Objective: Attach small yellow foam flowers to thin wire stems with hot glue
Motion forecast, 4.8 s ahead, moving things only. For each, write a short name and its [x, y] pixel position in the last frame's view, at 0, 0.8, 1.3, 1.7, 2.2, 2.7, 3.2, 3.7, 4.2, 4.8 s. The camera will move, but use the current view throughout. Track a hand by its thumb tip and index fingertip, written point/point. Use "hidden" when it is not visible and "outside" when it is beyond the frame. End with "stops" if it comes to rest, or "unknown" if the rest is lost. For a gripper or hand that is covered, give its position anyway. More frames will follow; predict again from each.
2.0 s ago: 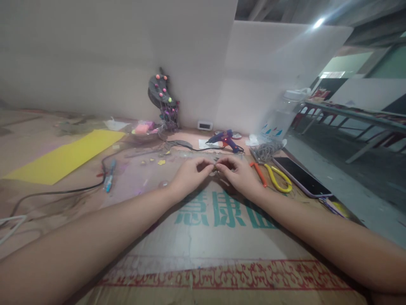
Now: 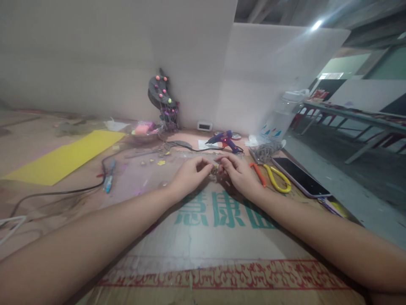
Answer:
left hand: [214, 165]/[213, 170] [212, 162]/[213, 167] [211, 163]/[212, 169] [207, 157]/[207, 162] [211, 160]/[212, 167] [208, 159]/[210, 169] [210, 160]/[210, 171] [214, 167]/[215, 169] [212, 164]/[212, 168] [211, 162]/[209, 167]
right hand: [222, 159]/[216, 163] [217, 166]/[215, 170] [216, 167]/[215, 172] [217, 165]/[216, 172] [217, 165]/[217, 172] [217, 165]/[217, 171] [217, 166]/[216, 172] [220, 161]/[219, 167] [222, 160]/[219, 165] [235, 159]/[235, 161]

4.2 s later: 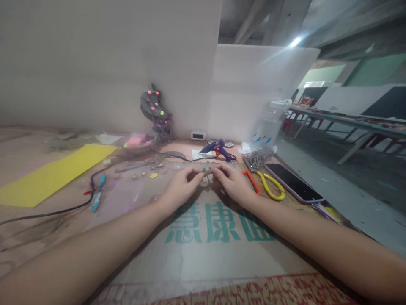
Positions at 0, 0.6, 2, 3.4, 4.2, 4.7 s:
small yellow foam flower on thin stem: [207, 174] [205, 173] [202, 168] [204, 172] [203, 168] [204, 169]
pink thread snips: hidden [222, 174] [215, 168] stops
left hand: [204, 175]/[204, 178] [202, 173]/[202, 177] [198, 168]/[199, 172] stops
right hand: [214, 170]/[211, 175] [227, 168]/[228, 170] [218, 172]/[211, 162] [218, 173]/[210, 164] [220, 171]/[210, 161] [220, 172]/[210, 161]

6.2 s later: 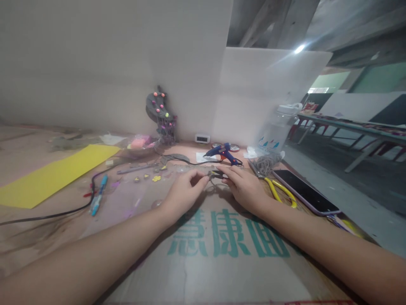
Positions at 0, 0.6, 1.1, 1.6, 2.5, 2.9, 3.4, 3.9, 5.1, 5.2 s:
pink thread snips: [219, 175] [217, 177] [215, 182] [219, 174] [219, 175] [219, 176] [220, 176] [228, 191] stops
left hand: [208, 177]/[208, 182] [208, 173]/[205, 175] [208, 169]/[202, 174] [212, 173]/[206, 177] [212, 178]/[209, 182] [212, 178]/[208, 182] [208, 173]/[204, 177] [209, 177]/[210, 179] [208, 176]/[210, 183] [209, 177]/[210, 183]
right hand: [225, 178]/[217, 167] [223, 180]/[216, 171] [223, 184]/[212, 176] [225, 178]/[216, 167] [224, 179]/[216, 168] [225, 179]/[216, 170] [225, 179]/[217, 169] [218, 175]/[215, 176] [217, 180]/[216, 185] [216, 181]/[216, 186]

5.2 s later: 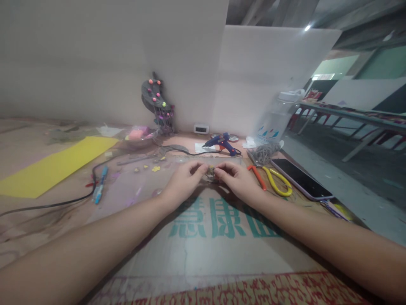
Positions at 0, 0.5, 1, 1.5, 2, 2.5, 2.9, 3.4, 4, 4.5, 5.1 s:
small yellow foam flower on thin stem: [211, 171] [212, 171] [211, 171] [210, 172] [210, 169] [211, 169] [211, 169] [211, 169] [211, 169] [210, 169] [205, 165]
blue hot glue gun: [221, 141] [221, 141] [221, 141] [221, 141] [221, 141] [221, 141] [221, 141] [220, 140] [238, 128] [240, 148] [235, 163]
right hand: [214, 170]/[214, 175] [215, 169]/[214, 174] [214, 170]/[214, 178] [214, 172]/[214, 182] [229, 153]/[231, 157] [236, 154]/[236, 153] [232, 145]/[232, 147] [221, 147]/[228, 137] [229, 139]/[233, 145] [228, 157]/[233, 162] [227, 168]/[227, 171]

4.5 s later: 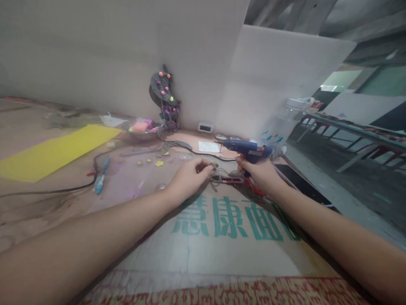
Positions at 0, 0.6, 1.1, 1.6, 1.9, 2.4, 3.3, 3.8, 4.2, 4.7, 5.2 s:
small yellow foam flower on thin stem: [215, 169] [210, 164] stops
blue hot glue gun: [249, 150] [244, 165] [239, 169] stops
left hand: [212, 167]/[211, 172] [208, 163]/[207, 167] stops
right hand: [234, 158]/[238, 163] [234, 169]/[232, 172] [230, 174]/[235, 174] [230, 172]/[234, 172] [230, 172]/[232, 170] [230, 172]/[234, 170] [231, 171]/[233, 169] [230, 170]/[233, 167] [231, 171]/[234, 169] stops

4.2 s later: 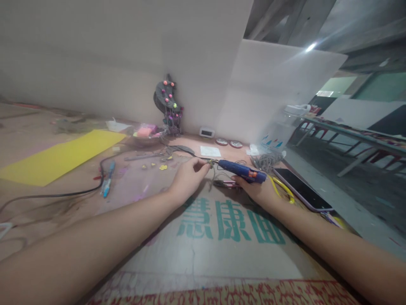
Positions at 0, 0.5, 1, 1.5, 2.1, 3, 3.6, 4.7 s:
small yellow foam flower on thin stem: [211, 164] [211, 164] [211, 165] [212, 166] [213, 168] [215, 172] [216, 170] [219, 173]
blue hot glue gun: [241, 171] [241, 171] [240, 172] [241, 172] [249, 160] [228, 147] stops
left hand: [209, 165]/[208, 168] [209, 165]/[207, 168] [210, 166]/[209, 169] [209, 166]/[208, 169] [210, 167]/[209, 171] [213, 171]/[211, 175] [213, 170]/[212, 174] [216, 172]/[214, 176]
right hand: [233, 175]/[236, 174] [233, 175]/[235, 173] [232, 177]/[234, 175] [233, 176]/[236, 173] [239, 166]/[240, 164] [230, 154]/[232, 149] [229, 168]/[227, 166] [226, 171]/[222, 177]

